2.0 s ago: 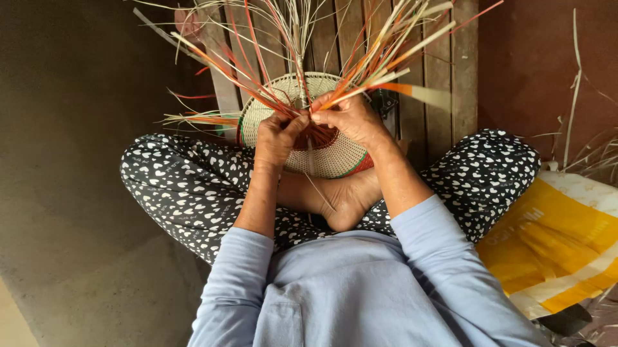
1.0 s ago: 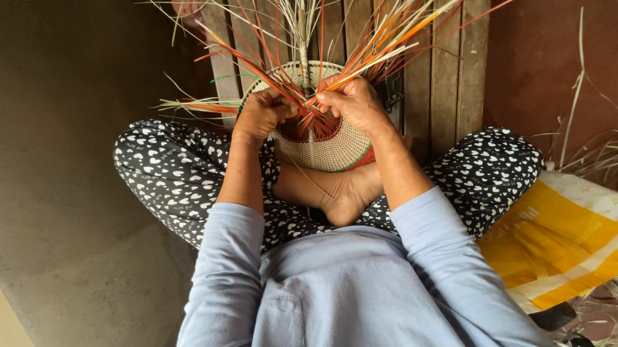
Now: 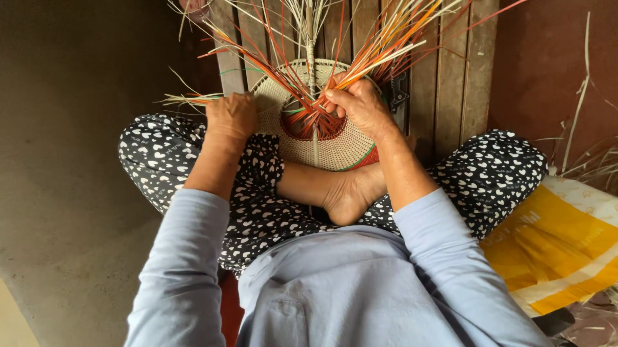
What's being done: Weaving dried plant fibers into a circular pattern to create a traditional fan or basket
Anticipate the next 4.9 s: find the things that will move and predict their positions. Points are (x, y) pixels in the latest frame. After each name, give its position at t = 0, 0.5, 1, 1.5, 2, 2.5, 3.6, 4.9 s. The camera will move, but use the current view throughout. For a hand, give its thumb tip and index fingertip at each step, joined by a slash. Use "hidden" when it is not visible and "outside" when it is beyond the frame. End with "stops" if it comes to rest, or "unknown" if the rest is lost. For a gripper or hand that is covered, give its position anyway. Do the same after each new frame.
left hand: (246, 106)/(248, 110) (184, 83)/(189, 67) (291, 101)/(291, 101) (279, 89)/(270, 97) (313, 118)/(308, 108) (311, 96)/(310, 95) (307, 97)/(307, 98) (309, 91)/(310, 91)
right hand: (324, 93)/(323, 92) (324, 94)/(322, 94) (321, 101)/(320, 99) (323, 102)/(322, 100) (320, 96)/(321, 92) (320, 99)/(321, 98) (321, 113)/(318, 106) (319, 99)/(319, 95)

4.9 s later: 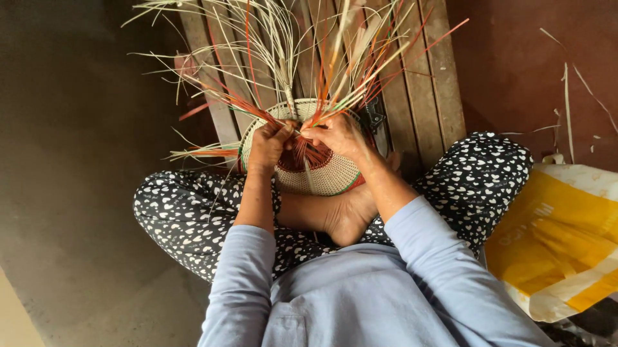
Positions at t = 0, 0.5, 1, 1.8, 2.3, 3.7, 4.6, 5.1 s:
left hand: (294, 126)/(295, 125) (302, 135)/(298, 129) (302, 130)/(298, 125) (306, 138)/(301, 121) (305, 135)/(297, 126) stops
right hand: (302, 131)/(303, 127) (298, 117)/(304, 124) (302, 122)/(307, 128) (292, 179)/(293, 177) (313, 126)/(316, 125) (364, 134)/(386, 136) (307, 109)/(314, 112) (408, 92)/(409, 81)

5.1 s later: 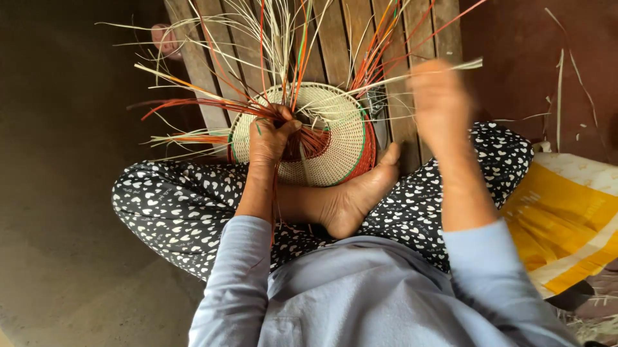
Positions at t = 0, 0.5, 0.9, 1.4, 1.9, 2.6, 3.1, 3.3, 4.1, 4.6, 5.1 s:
left hand: (299, 124)/(289, 119) (300, 123)/(291, 118) (301, 124)/(290, 118) (302, 124)/(291, 119) (302, 124)/(291, 119) (281, 122)/(281, 118) (283, 106)/(288, 107) (281, 108)/(285, 108) stops
right hand: (416, 84)/(418, 71) (324, 136)/(339, 116) (309, 123)/(309, 108) (297, 112)/(297, 105) (302, 108)/(300, 106) (273, 126)/(272, 124) (205, 152)/(203, 140) (327, 104)/(335, 115) (291, 106)/(292, 103) (304, 104)/(305, 103) (303, 130)/(285, 117)

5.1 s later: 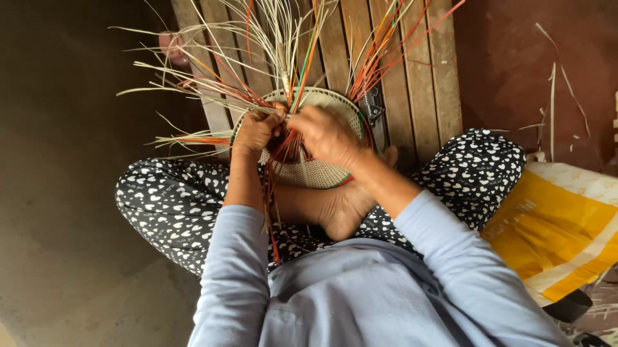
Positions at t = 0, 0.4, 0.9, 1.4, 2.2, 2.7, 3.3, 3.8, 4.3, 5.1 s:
left hand: (284, 112)/(283, 112) (283, 114)/(283, 115) (282, 112)/(282, 114) (285, 113)/(286, 110) (283, 113)/(284, 111) (281, 105)/(281, 112) (278, 101)/(275, 114) (276, 93)/(278, 107) (273, 94)/(254, 76) (284, 128)/(263, 127)
right hand: (303, 131)/(286, 118) (289, 137)/(288, 132) (297, 98)/(300, 104) (291, 102)/(298, 102) (289, 123)/(292, 117) (280, 116)/(285, 112) (291, 116)/(289, 113) (291, 118)/(288, 112) (293, 122)/(290, 119) (292, 129)/(291, 122)

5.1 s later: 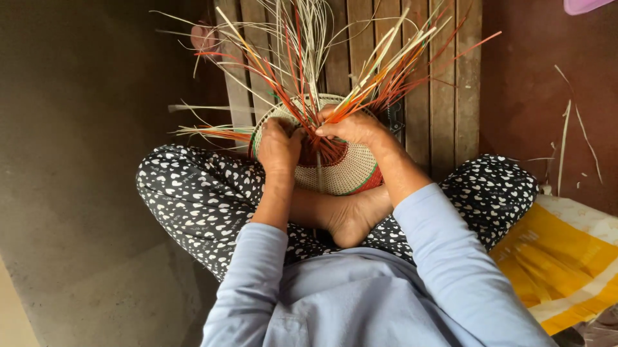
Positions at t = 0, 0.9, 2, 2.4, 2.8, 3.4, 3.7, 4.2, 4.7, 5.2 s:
left hand: (306, 131)/(285, 128) (308, 115)/(298, 115) (300, 126)/(296, 129) (307, 111)/(305, 117) (295, 114)/(291, 125) (478, 239)/(489, 213) (207, 94)/(209, 94) (299, 114)/(298, 113) (314, 116)/(316, 113) (311, 121)/(312, 113)
right hand: (314, 133)/(314, 126) (316, 134)/(317, 127) (313, 127)/(314, 124) (311, 127)/(316, 123) (307, 128)/(316, 131) (307, 128)/(324, 132) (315, 122)/(316, 120) (319, 128)/(322, 120) (321, 131)/(323, 122) (320, 117)/(323, 111)

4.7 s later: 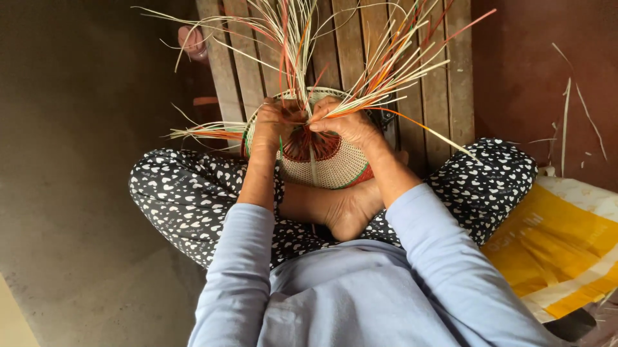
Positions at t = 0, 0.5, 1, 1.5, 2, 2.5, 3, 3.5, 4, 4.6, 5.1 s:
left hand: (303, 112)/(304, 109) (299, 118)/(300, 109) (316, 121)/(307, 109) (286, 101)/(272, 85) (307, 134)/(303, 112) (321, 116)/(314, 100) (292, 98)/(288, 97) (304, 113)/(300, 109) (301, 110)/(298, 108) stops
right hand: (309, 128)/(311, 118) (309, 113)/(311, 107) (310, 99)/(310, 102) (314, 100)/(314, 104) (313, 110)/(313, 110) (314, 101)/(314, 97) (320, 94)/(321, 95) (310, 103)/(313, 101) (312, 104)/(315, 108) (308, 108)/(313, 110) (307, 103)/(311, 105)

